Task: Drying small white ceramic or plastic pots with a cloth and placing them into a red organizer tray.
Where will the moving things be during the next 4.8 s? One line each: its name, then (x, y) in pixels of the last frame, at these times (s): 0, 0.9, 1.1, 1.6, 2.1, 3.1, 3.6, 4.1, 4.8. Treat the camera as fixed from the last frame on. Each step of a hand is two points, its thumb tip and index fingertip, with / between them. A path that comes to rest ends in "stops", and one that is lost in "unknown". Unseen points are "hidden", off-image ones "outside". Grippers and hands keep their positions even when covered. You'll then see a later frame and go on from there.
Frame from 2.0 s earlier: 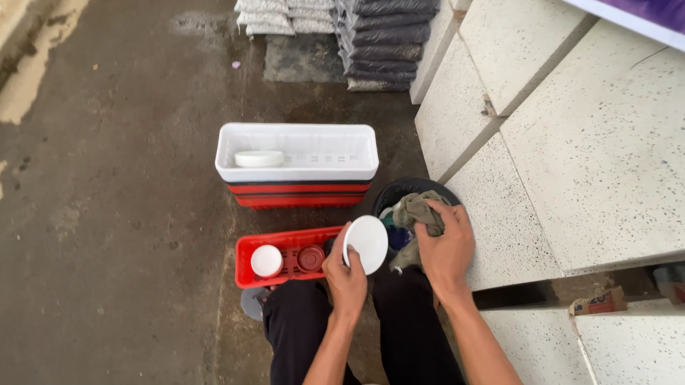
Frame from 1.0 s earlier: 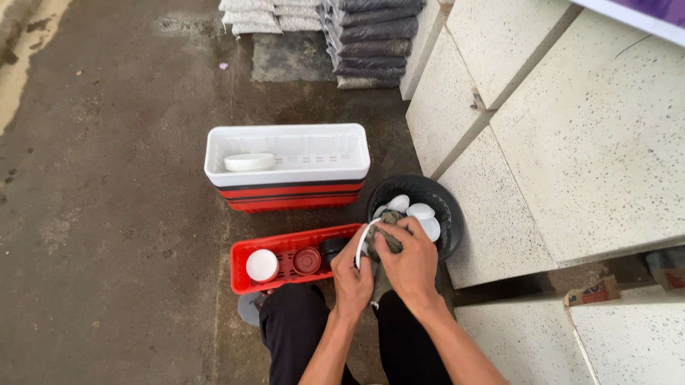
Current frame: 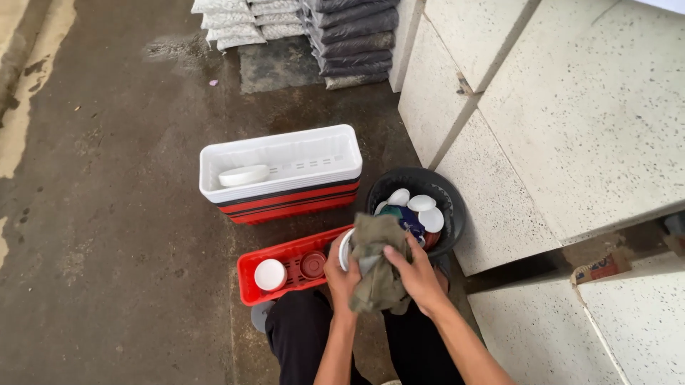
olive green cloth: (377, 262) (373, 284) (331, 263) (373, 266) (385, 253) (380, 271) (387, 266) (396, 262) (405, 291)
small white saucer: (349, 250) (340, 247) (341, 244) (342, 236) (351, 245) (350, 278) (360, 277) (369, 273) (376, 265)
left hand: (356, 250)/(354, 229) (320, 246)/(336, 217) (325, 243)/(347, 224) (354, 244)/(357, 243) (369, 258)/(372, 241) (369, 286)/(369, 264) (377, 288)/(375, 278) (380, 283)/(378, 280) (382, 280)/(383, 267)
right hand: (386, 245)/(385, 229) (392, 281)/(372, 244) (338, 260)/(329, 229) (380, 253)/(369, 221) (389, 248)/(370, 234) (375, 274)/(369, 268) (384, 271)/(378, 263) (375, 249)/(376, 245) (399, 266)/(389, 257)

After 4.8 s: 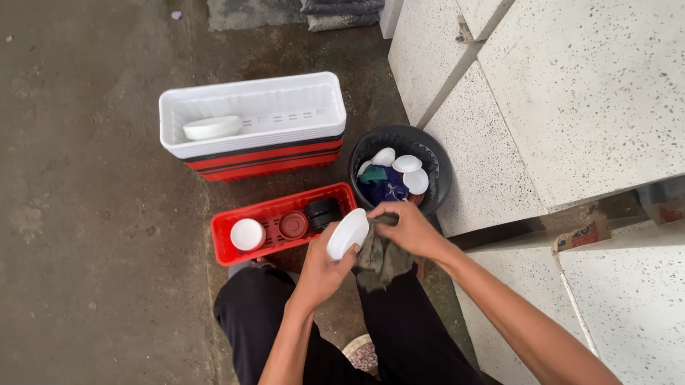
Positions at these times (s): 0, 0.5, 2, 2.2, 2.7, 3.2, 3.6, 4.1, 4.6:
olive green cloth: (380, 257) (376, 244) (359, 219) (355, 197) (400, 175) (403, 180) (385, 173) hidden hidden
small white saucer: (348, 234) (347, 237) (243, 239) (242, 231) stops
small white saucer: (415, 181) (415, 181) (415, 181) (415, 181) (415, 181) (415, 181) (415, 162) hidden hidden
left hand: (356, 247)/(358, 233) (348, 250)/(364, 217) (264, 240)/(246, 247) (302, 212)/(301, 203) (407, 196)/(396, 188) (397, 202)/(395, 188) (362, 182)/(356, 169) unknown
right hand: (375, 231)/(366, 222) (380, 223)/(370, 215) (373, 207)/(372, 195) (370, 192)/(366, 183) (411, 183)/(408, 175) (414, 184)/(410, 174) (397, 170)/(398, 162) unknown

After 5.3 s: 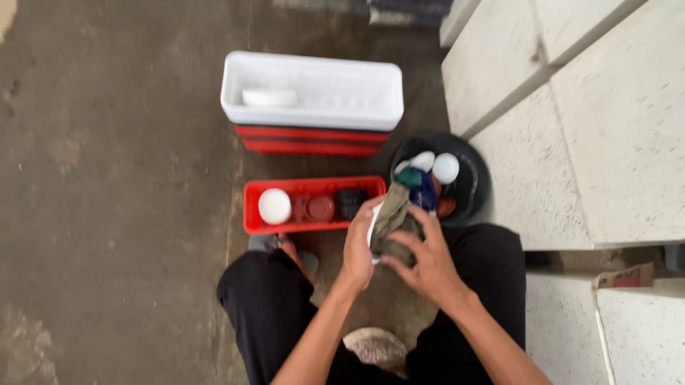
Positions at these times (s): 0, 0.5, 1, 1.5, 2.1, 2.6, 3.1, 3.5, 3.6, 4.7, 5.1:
olive green cloth: (396, 225) (398, 259) (426, 216) (422, 218) (419, 232) (424, 231) (422, 223) (408, 246) (409, 246) (415, 224) (406, 237)
small white saucer: (375, 227) (381, 229) (396, 252) (400, 245) (396, 241) (403, 238) (401, 229) (399, 225) (402, 223) (396, 227) (401, 216)
left hand: (370, 213)/(390, 198) (375, 211)/(400, 200) (400, 221)/(423, 203) (410, 277)/(419, 224) (403, 277)/(416, 229) (399, 259)/(414, 219) (393, 238)/(412, 211) (381, 225)/(393, 198) (387, 224)/(399, 198) (387, 227)/(397, 218) (390, 224)/(395, 210)
right hand: (384, 258)/(391, 235) (391, 266)/(393, 239) (417, 246)/(420, 220) (428, 243)/(409, 224) (417, 239)/(401, 211) (421, 233)/(417, 207) (414, 225)/(407, 200) (412, 204)/(396, 187) (414, 204)/(398, 189) (403, 223)/(399, 206) (408, 217)/(403, 202)

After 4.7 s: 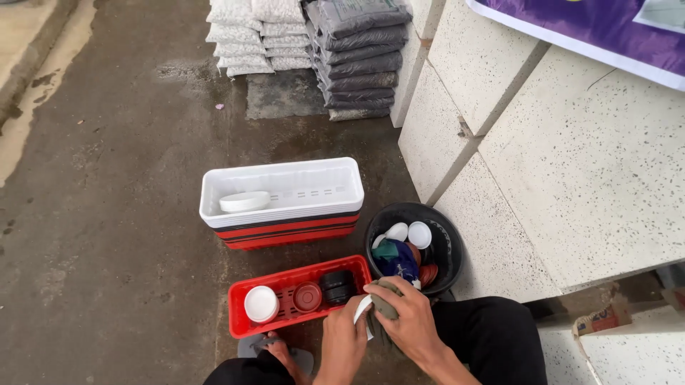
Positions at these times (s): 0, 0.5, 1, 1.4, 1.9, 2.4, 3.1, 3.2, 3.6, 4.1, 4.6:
olive green cloth: (385, 302) (382, 315) (394, 332) (394, 312) (385, 318) (395, 311) (389, 309) (386, 318) (394, 308) (401, 309) (419, 320)
small white saucer: (363, 310) (363, 299) (376, 308) (374, 307) (364, 313) (371, 306) (371, 297) (367, 295) (373, 297) (386, 285) (360, 300)
left hand: (362, 308)/(371, 297) (363, 306)/(366, 290) (372, 299)/(378, 280) (378, 308)/(376, 300) (375, 309)/(376, 297) (377, 304)/(381, 299) (364, 298)/(372, 289) (354, 297)/(361, 287) (375, 294)/(378, 288) (350, 291)/(354, 277) (346, 299)/(357, 267)
right hand: (375, 302)/(366, 287) (380, 295)/(373, 281) (395, 289)/(394, 274) (382, 307)/(381, 292) (372, 305)/(370, 287) (386, 297)/(384, 280) (386, 292)/(398, 271) (385, 294)/(387, 283) (387, 296)/(396, 275) (405, 292)/(430, 275) (422, 321)/(448, 298)

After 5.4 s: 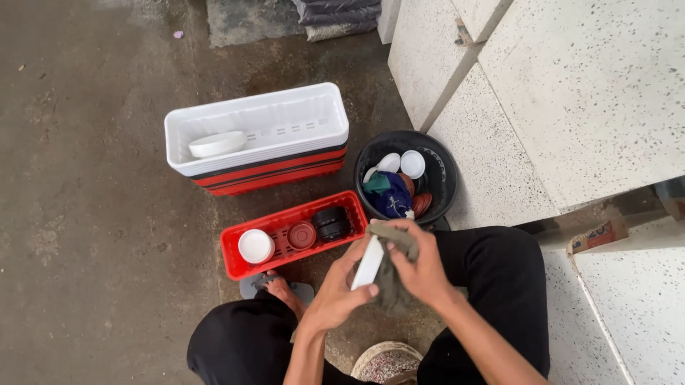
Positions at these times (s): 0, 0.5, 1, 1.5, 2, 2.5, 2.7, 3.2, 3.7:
olive green cloth: (394, 260) (368, 261) (362, 291) (359, 247) (361, 252) (371, 216) (400, 204) (445, 192) (457, 191)
small white saucer: (367, 264) (332, 262) (279, 260) (259, 241) (266, 249) (259, 243) stops
small white saucer: (412, 164) (412, 164) (412, 164) (412, 164) (412, 164) (412, 164) (412, 164) (412, 164) (397, 157)
left hand: (380, 286)/(387, 235) (327, 264)/(348, 226) (284, 244)/(264, 249) (286, 243)/(249, 235) (286, 252)/(255, 242) (314, 205)/(311, 193) (374, 179)/(375, 170) (436, 181)/(430, 172) (402, 169)/(401, 164)
right hand: (388, 245)/(380, 230) (365, 259)/(360, 242) (345, 275)/(330, 270) (352, 231)/(350, 226) (356, 244)/(353, 236) (375, 198)/(371, 192) (412, 181)/(408, 176) (465, 175)/(462, 174) (480, 176)/(475, 174)

